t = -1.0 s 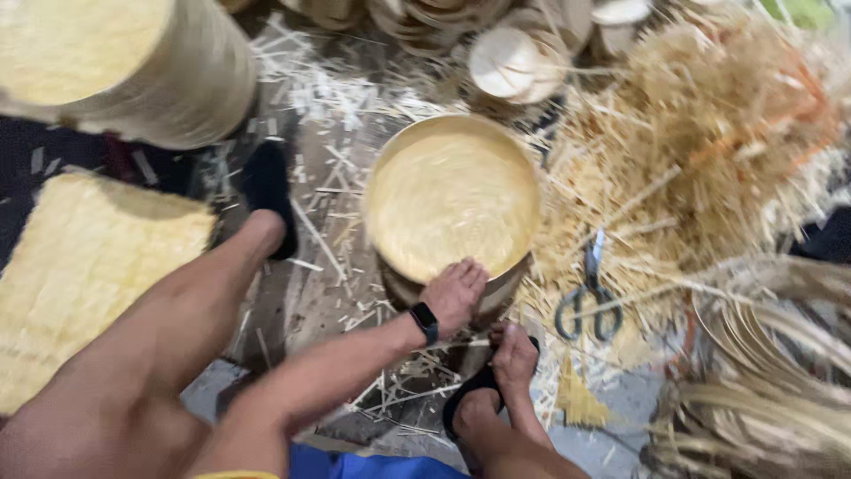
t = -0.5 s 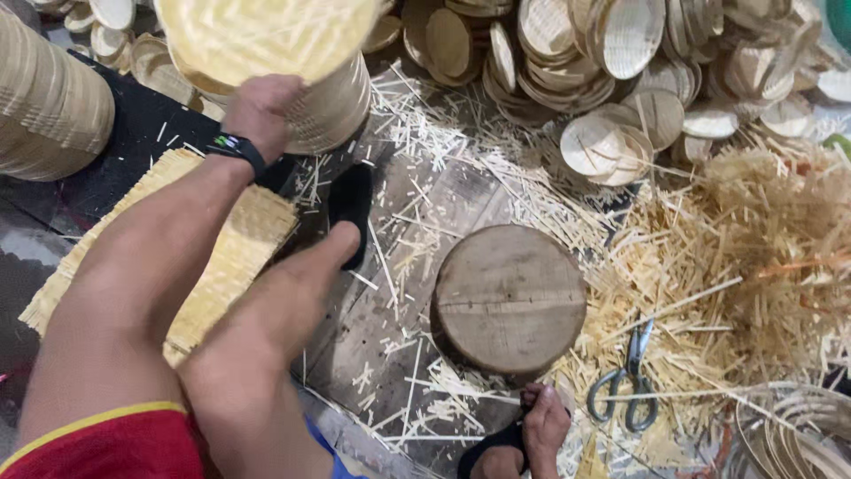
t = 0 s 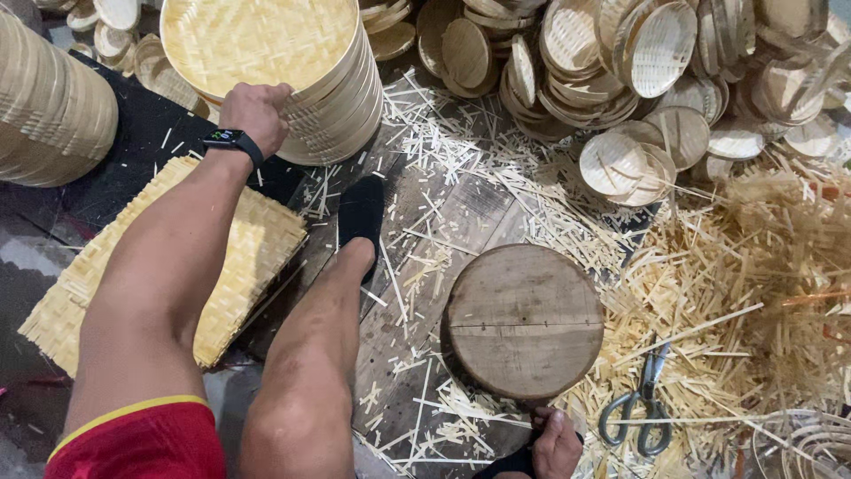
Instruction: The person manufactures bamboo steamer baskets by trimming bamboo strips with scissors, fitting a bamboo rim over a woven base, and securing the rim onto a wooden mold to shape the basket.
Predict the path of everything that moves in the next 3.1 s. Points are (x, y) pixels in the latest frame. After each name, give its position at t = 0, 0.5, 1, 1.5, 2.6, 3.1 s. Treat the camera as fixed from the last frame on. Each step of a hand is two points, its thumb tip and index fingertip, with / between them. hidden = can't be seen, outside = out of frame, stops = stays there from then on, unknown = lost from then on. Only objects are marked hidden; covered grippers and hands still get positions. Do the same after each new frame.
round bamboo steamer basket: (261, 36) (276, 69) stops
square woven bamboo mat: (219, 273) (219, 273) (219, 273) (166, 342) (531, 342) (549, 336)
left hand: (278, 113)/(288, 98) (290, 125)/(291, 84) (268, 303)/(242, 274) (172, 293)/(159, 285) (468, 422)/(478, 405) (465, 310)/(454, 302)
right hand: (558, 413)/(544, 412) (561, 409)/(544, 408) (572, 403)/(553, 403) (578, 399)/(557, 399) (614, 414)/(596, 409) (579, 401)/(617, 396)

